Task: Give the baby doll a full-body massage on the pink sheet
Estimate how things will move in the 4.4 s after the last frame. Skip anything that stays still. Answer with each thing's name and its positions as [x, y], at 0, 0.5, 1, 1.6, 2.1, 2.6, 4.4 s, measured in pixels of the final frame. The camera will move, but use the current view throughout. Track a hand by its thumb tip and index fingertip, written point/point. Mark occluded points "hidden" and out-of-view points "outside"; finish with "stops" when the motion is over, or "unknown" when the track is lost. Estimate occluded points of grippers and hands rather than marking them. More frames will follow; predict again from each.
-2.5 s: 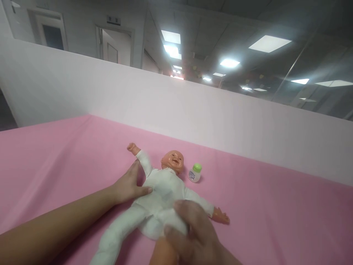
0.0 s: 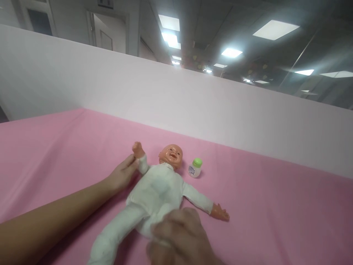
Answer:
left hand: [143, 163]/[147, 160] [134, 152]/[136, 158] [153, 183]/[163, 171] [149, 168]/[152, 161] unknown

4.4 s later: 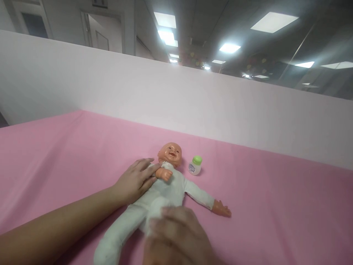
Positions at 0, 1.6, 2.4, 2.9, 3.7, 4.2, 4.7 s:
left hand: [153, 178]/[160, 165] [153, 179]/[162, 169] [143, 161]/[145, 154] [134, 154]/[134, 153] [153, 180]/[165, 172] [129, 152]/[129, 148] [130, 157]/[127, 149]
right hand: [154, 246]/[145, 239] [150, 264]/[144, 258] [150, 259]/[142, 255] unknown

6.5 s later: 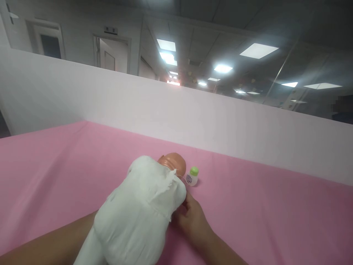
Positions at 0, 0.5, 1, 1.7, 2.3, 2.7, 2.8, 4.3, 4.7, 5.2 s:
baby doll in white onesie: [141, 206] [145, 201] [166, 204] [164, 196] [165, 194] [165, 194] [166, 193] [166, 195] [167, 194] [161, 205]
right hand: [174, 211]/[172, 194] [189, 207]/[183, 189] [192, 206]/[184, 194] [179, 209]/[177, 193] [162, 228]/[174, 191] [172, 236]/[174, 190] [174, 235]/[175, 189] [170, 221]/[165, 221] [172, 216]/[167, 208] [171, 219]/[167, 220]

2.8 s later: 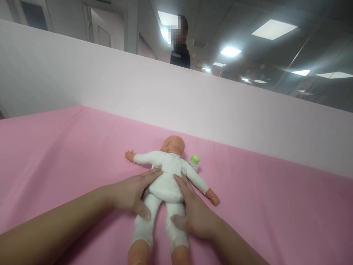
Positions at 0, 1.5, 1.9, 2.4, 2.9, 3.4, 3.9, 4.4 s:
baby doll in white onesie: [167, 180] [168, 183] [168, 181] [163, 192] [165, 192] stops
left hand: [149, 223]/[161, 170] [162, 199]/[160, 206] [164, 195]/[168, 197] [162, 197]/[159, 205] [161, 196]/[166, 195] [164, 194]/[173, 186] [164, 196]/[172, 180] [162, 195]/[170, 176]
right hand: [175, 219]/[177, 177] [171, 206]/[166, 207] [173, 202]/[168, 195] [172, 205]/[168, 206] [171, 201]/[167, 194] [171, 201]/[169, 186] [170, 201]/[171, 180] [169, 201]/[175, 176]

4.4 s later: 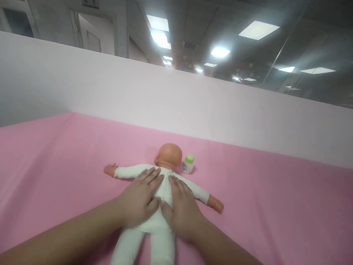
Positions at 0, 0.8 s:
left hand: [156, 199]/[164, 178] [154, 182]/[149, 186]
right hand: [163, 204]/[169, 178] [170, 191]/[171, 176]

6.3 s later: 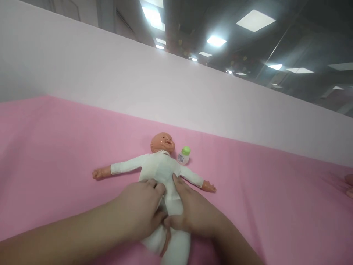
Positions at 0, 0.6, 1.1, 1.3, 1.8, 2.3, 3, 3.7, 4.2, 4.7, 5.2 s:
baby doll in white onesie: [164, 183] [164, 183] [162, 183] [162, 184] [154, 195] [153, 191] stops
left hand: [162, 217]/[162, 203] [161, 202]/[155, 196] [144, 239]/[142, 213] [149, 241]/[143, 215] [159, 192]/[146, 190] [161, 139]/[160, 135] [156, 143]/[155, 137] [155, 143]/[154, 136] [156, 143]/[155, 137] [152, 143]/[153, 136] [158, 143]/[155, 137]

